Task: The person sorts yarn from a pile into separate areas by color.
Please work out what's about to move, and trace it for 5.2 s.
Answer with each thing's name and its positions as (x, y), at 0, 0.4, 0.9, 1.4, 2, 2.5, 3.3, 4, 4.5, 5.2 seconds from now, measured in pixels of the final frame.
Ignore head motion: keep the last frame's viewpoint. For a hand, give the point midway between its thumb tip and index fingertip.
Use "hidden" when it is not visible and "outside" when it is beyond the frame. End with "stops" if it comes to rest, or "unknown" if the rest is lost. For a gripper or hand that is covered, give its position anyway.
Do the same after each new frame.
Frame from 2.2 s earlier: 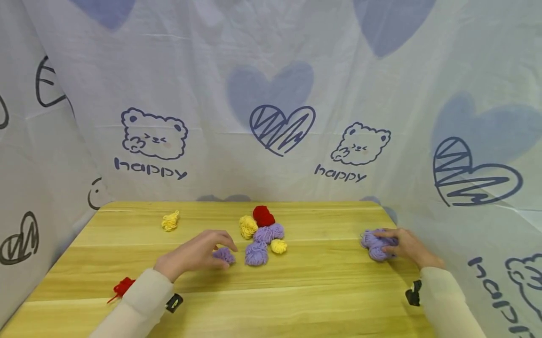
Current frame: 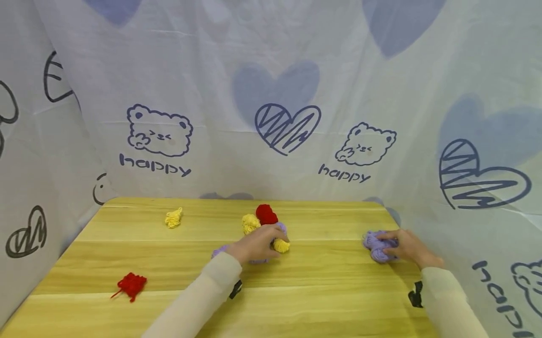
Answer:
small yellow yarn ball: (282, 246) (281, 247) (281, 247) (281, 247) (285, 254) (287, 256) (271, 245) (237, 232) (219, 228) (206, 225)
left hand: (283, 244) (284, 246) (283, 246) (284, 246) (286, 251) (287, 253) (271, 243) (243, 232) (224, 227) (212, 223)

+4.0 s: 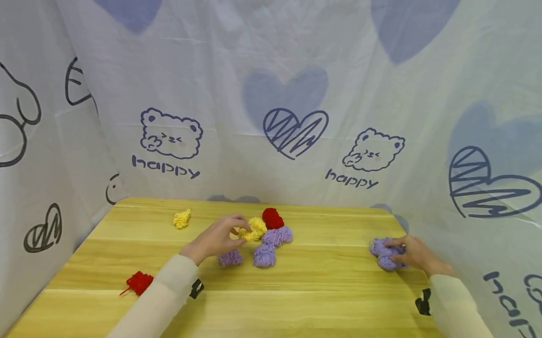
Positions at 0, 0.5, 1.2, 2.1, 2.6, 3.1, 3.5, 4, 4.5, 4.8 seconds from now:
small yellow yarn ball: (244, 234) (226, 229) (214, 226) (203, 220) (202, 220) (202, 221) (202, 220) (195, 220) stops
left hand: (249, 234) (231, 229) (219, 224) (209, 218) (204, 217) (207, 217) (207, 218) (201, 219) stops

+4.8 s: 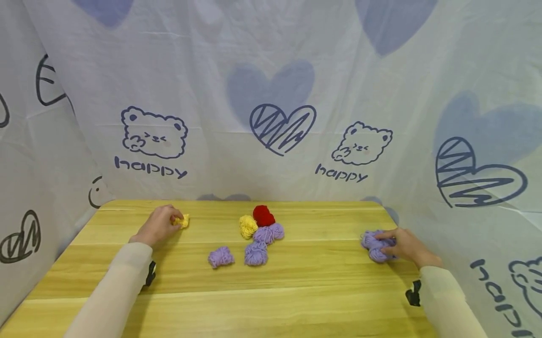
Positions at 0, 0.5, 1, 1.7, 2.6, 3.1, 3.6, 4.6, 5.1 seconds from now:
large yellow yarn ball: (248, 226) (248, 226) (248, 226) (248, 226) (248, 226) (249, 227) (248, 229) (241, 224) (235, 222)
left hand: (186, 220) (187, 219) (201, 214) (234, 218) (250, 220) (252, 224) (252, 224) (243, 217) (237, 213)

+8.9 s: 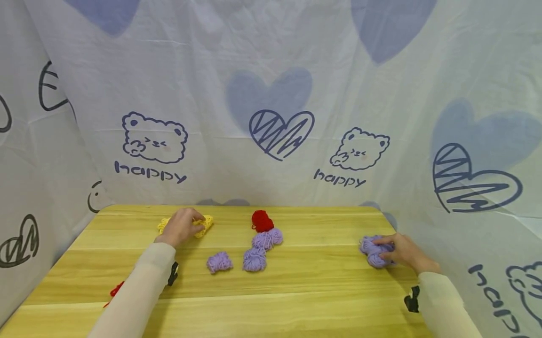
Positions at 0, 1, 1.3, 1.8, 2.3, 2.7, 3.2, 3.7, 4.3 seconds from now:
left hand: (206, 221) (201, 220) (200, 221) (199, 222) (199, 216) (201, 216) (208, 224) (216, 234) (225, 241)

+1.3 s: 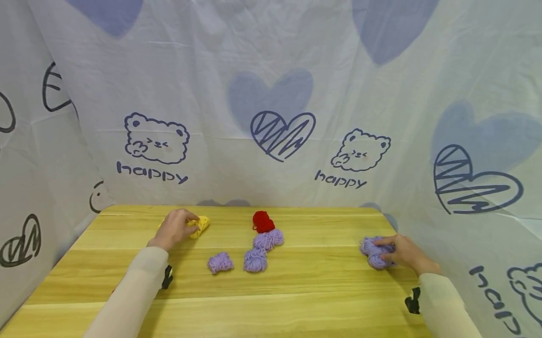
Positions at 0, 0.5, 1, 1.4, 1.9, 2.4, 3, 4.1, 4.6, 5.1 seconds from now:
left hand: (201, 221) (201, 223) (200, 216) (202, 216) (209, 224) (217, 234) (226, 242) (247, 233) (252, 227) (257, 223)

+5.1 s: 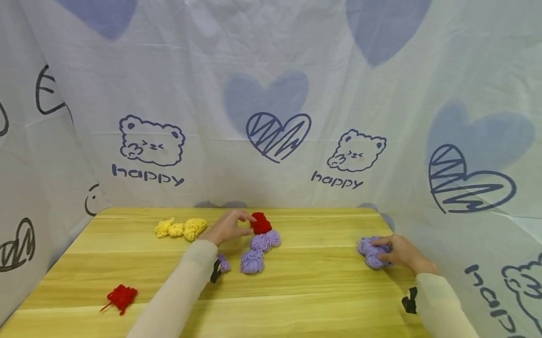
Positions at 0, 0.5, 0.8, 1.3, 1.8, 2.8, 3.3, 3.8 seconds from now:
red yarn ball: (261, 223) (261, 223) (261, 224) (262, 224) (257, 224) (240, 222) (222, 228) (200, 238)
left hand: (253, 224) (260, 221) (263, 221) (264, 227) (257, 224) (238, 222) (220, 230) (198, 241)

